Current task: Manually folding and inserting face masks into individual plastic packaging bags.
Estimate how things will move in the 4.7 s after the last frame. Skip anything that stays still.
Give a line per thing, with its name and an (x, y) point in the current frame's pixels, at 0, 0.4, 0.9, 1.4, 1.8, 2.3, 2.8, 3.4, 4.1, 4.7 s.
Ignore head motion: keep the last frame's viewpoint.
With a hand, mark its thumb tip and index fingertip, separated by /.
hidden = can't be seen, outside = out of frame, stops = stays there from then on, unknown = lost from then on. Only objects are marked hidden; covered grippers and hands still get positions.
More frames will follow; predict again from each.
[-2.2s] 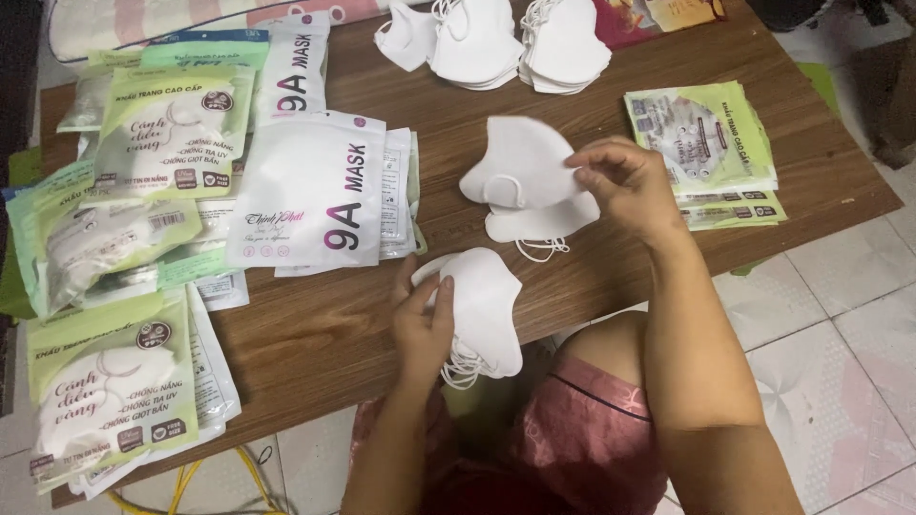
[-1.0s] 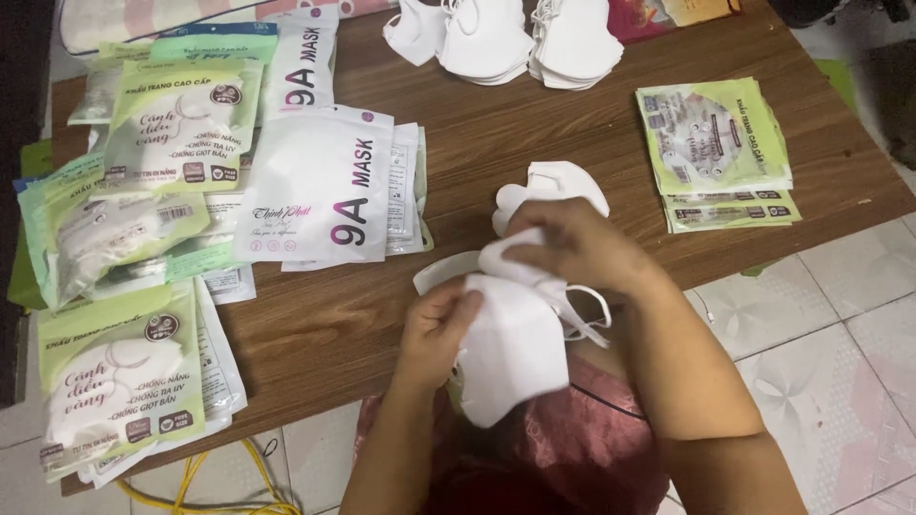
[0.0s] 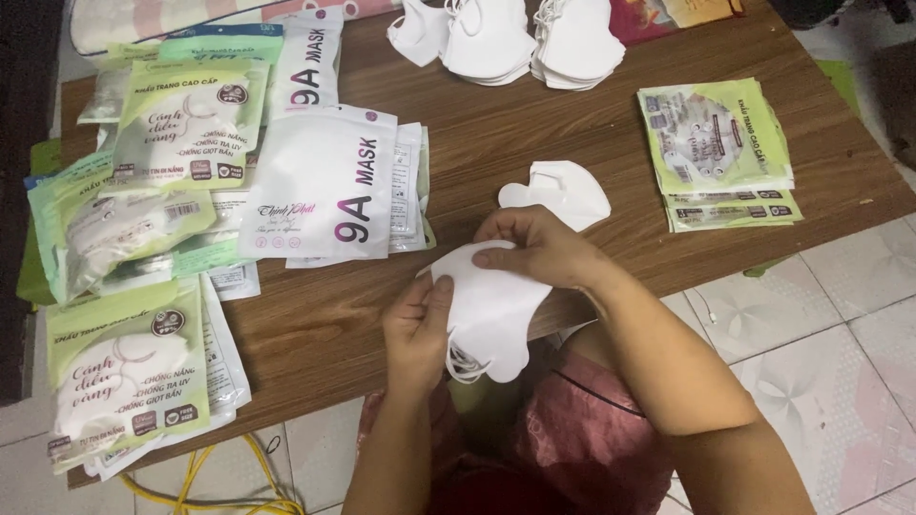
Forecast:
bunch of white face masks: (469, 300) (435, 296) (442, 298) (443, 300) (438, 299) (422, 298) (456, 319) (469, 311) (456, 297) (424, 289)
white face mask: (491, 305) (435, 296) (442, 298) (443, 300) (438, 299) (422, 298) hidden hidden hidden hidden
white face mask: (561, 190) (555, 194) (551, 197) (560, 164) (511, 170) (525, 192) (496, 321) (496, 310) (476, 296) (446, 283)
left hand: (438, 284)/(453, 275) (380, 284)/(387, 275) (393, 287)/(397, 275) (393, 288)/(398, 276) (387, 289)/(392, 277) (368, 294)/(372, 284) (428, 287)/(436, 282) (437, 283)/(456, 275) (438, 288)/(400, 241) (403, 288)/(400, 265)
right hand: (483, 261)/(478, 250) (587, 194)/(592, 180) (580, 220)/(588, 206) (609, 144)/(615, 136) (577, 176)/(576, 145) (576, 179)/(571, 164) (477, 293)/(467, 270) (472, 282)/(470, 263) (464, 273)/(462, 258) (567, 199)/(591, 177)

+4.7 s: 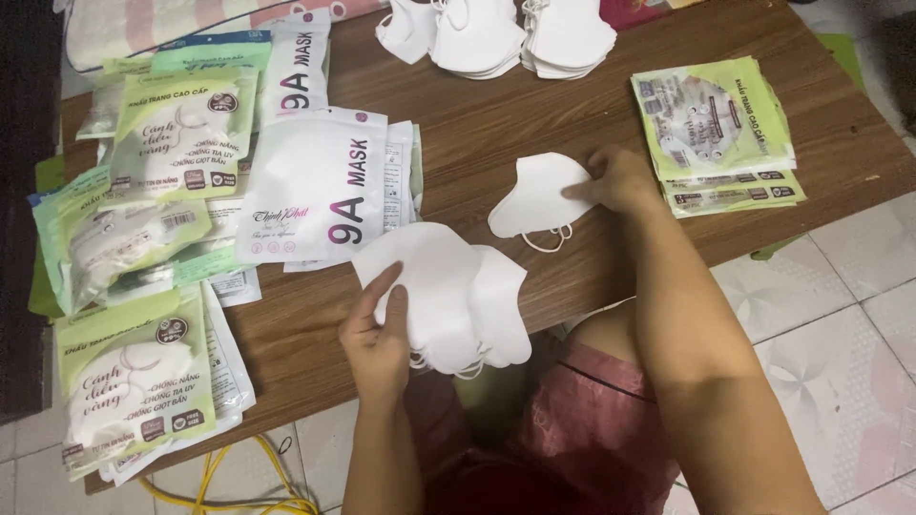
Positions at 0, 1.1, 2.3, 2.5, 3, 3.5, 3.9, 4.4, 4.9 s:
bunch of white face masks: (422, 290) (403, 284) (458, 308) (460, 311) (442, 305) (437, 302) (421, 294) (411, 279) (450, 298)
white face mask: (422, 290) (403, 284) hidden hidden hidden hidden hidden hidden hidden
white face mask: (544, 195) (534, 167) (479, 309) (477, 308) (445, 305) (441, 302) (421, 294) (413, 279) hidden
white face mask: hidden hidden (541, 192) (541, 192) (541, 192) (537, 182) (538, 163) (514, 220) (486, 295)
left hand: (401, 290)/(397, 267) (396, 291)/(392, 269) (446, 296)/(443, 283) (440, 294)/(442, 284) (408, 293)/(412, 282) (404, 293)/(407, 283) (396, 285)/(402, 274) (399, 281)/(402, 268) (422, 286)/(434, 277)
right hand: (569, 192)/(593, 168) (576, 154)/(555, 142) (466, 267)/(457, 262) (465, 263)/(458, 257) (560, 192)/(585, 171) (564, 183)/(575, 169) (575, 150)/(553, 136) (519, 210)/(510, 198) (482, 256)/(465, 249)

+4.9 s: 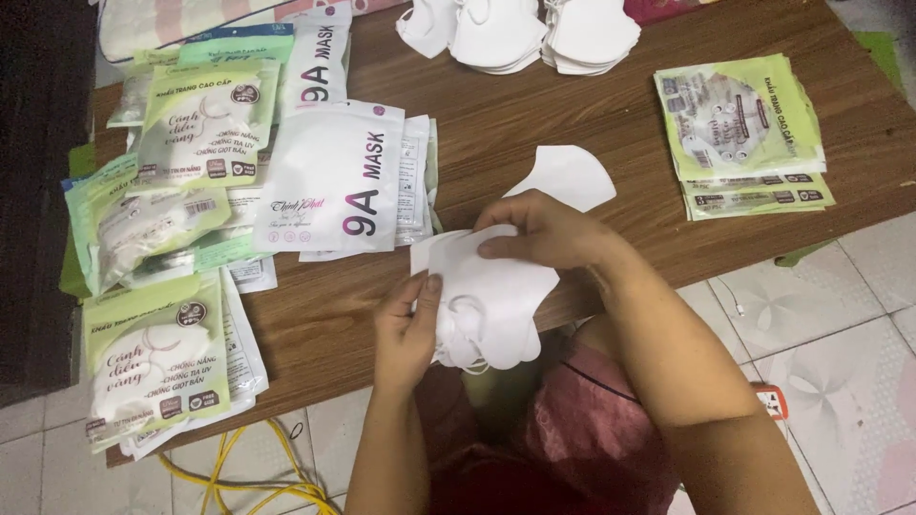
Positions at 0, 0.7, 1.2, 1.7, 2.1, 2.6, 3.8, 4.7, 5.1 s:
bunch of white face masks: (461, 293) (443, 284) (435, 285) (429, 284) (419, 278) (427, 281) (464, 303) (394, 300) (432, 290)
stack of white face masks: (518, 343) (518, 343) (518, 343) (518, 343) (518, 343) (518, 343) (518, 343) (517, 267) (566, 208)
white face mask: (494, 290) (445, 285) (437, 285) (430, 286) (420, 281) (428, 283) hidden hidden hidden
white face mask: (568, 176) (568, 176) (550, 184) (559, 178) (506, 168) (525, 284) (479, 308) (393, 300) (431, 289)
left hand: (433, 280)/(446, 272) (417, 283)/(422, 272) (408, 283)/(410, 271) (403, 282)/(406, 270) (398, 281)/(401, 271) (400, 282)/(404, 270) (431, 289)/(439, 279) (347, 292)/(361, 273) (380, 284)/(389, 278)
right hand: (494, 251)/(478, 244) (538, 189)/(537, 175) (580, 192)/(598, 172) (583, 167)/(590, 143) (563, 197)/(547, 148) (527, 239)/(522, 227) (467, 274)/(461, 251) (508, 292)/(482, 251) (570, 184)/(572, 156)

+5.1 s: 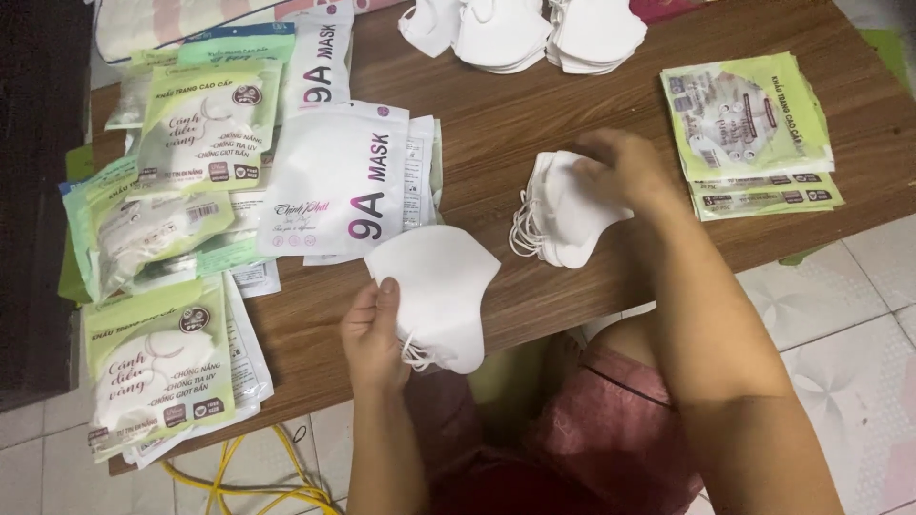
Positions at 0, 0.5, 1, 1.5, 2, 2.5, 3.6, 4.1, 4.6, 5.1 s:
bunch of white face masks: (437, 290) (448, 290) (442, 290) (448, 291) (466, 302) (454, 295) (456, 295) (451, 296) (445, 291) (466, 303)
white face mask: hidden (574, 207) (568, 200) (498, 312) (481, 304) (457, 295) (459, 295) (454, 296) hidden hidden
white face mask: hidden hidden hidden (573, 208) (573, 208) (573, 208) (573, 208) (570, 211) (504, 325) (483, 319)
left hand: (384, 286)/(393, 279) (404, 284)/(411, 277) (406, 286)/(414, 277) (419, 284)/(427, 275) (437, 289)/(443, 284) (424, 287)/(427, 276) (426, 287)/(428, 279) (423, 285)/(425, 277) (428, 285)/(431, 277) (432, 289)/(442, 283)
right hand: (575, 184)/(576, 155) (574, 197)/(588, 150) (578, 155)/(577, 145) (480, 250)/(475, 251) (467, 252)/(459, 249) (562, 189)/(570, 153) (562, 196)/(582, 167) (564, 195)/(573, 175) (498, 264)/(487, 242) (470, 277)/(463, 256)

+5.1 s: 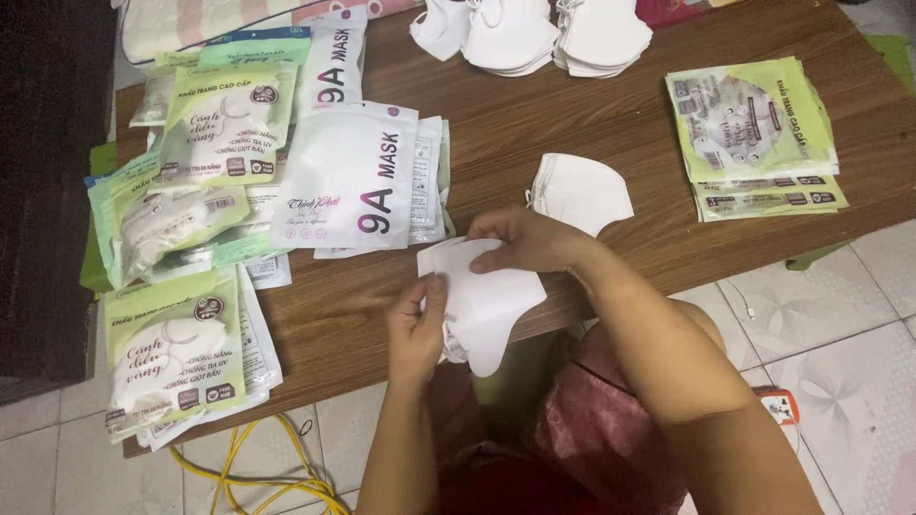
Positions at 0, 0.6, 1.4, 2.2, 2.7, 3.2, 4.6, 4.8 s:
white face mask: (487, 298) (466, 291) (464, 291) hidden hidden hidden hidden hidden
white face mask: (584, 193) (584, 193) (570, 196) (496, 305) (470, 302) (468, 301) hidden hidden
white face mask: hidden hidden hidden (572, 208) (572, 208) (572, 208) (494, 304) (492, 307)
left hand: (439, 283)/(449, 278) (433, 285)/(431, 277) (437, 282)/(421, 262) (451, 283)/(449, 272) (435, 283)/(439, 277) (433, 283)/(439, 278) (433, 279)/(448, 276) (438, 279)/(451, 277)
right hand: (477, 272)/(470, 252) (574, 186)/(589, 152) (577, 165)/(578, 157) (477, 259)/(469, 255) (553, 184)/(562, 162) (564, 200)/(586, 151) (479, 259)/(470, 254) (469, 265)/(465, 261)

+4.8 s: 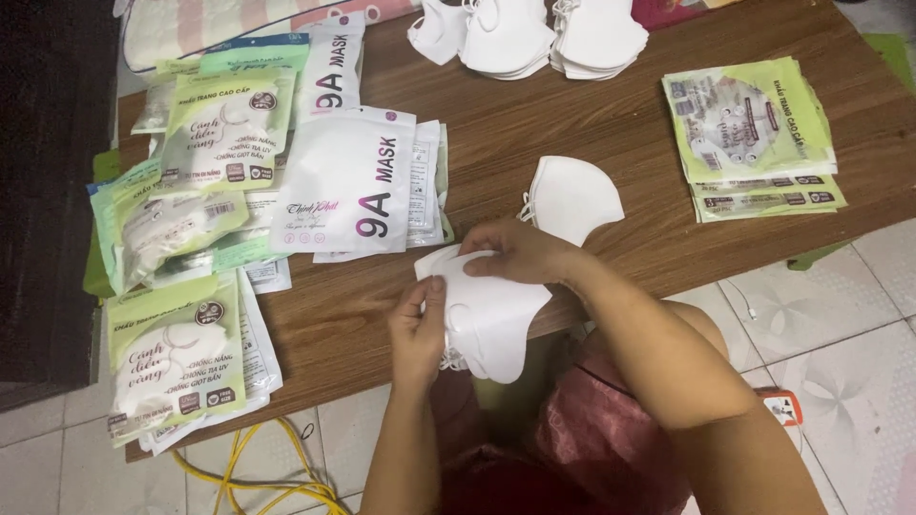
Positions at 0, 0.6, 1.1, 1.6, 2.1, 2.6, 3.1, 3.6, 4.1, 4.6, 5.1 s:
bunch of white face masks: (475, 305) (462, 300) (467, 302) (468, 303) (463, 303) (450, 296) (474, 305) (463, 302) stops
white face mask: (491, 308) (466, 302) (471, 304) (472, 304) (467, 305) hidden hidden hidden hidden hidden hidden
white face mask: (578, 196) (578, 196) (578, 196) (562, 208) (554, 203) (514, 289) (488, 311) (467, 305) (469, 304) (470, 309) (474, 310)
right hand: (469, 266)/(465, 262) (552, 192)/(555, 171) (565, 198)/(583, 154) (566, 199)/(585, 169) (557, 171)/(560, 158) (502, 235)/(497, 227) (469, 265)/(465, 258) (537, 196)/(539, 185) (566, 199)/(583, 160) (568, 199)/(584, 163) (570, 188)/(577, 167)

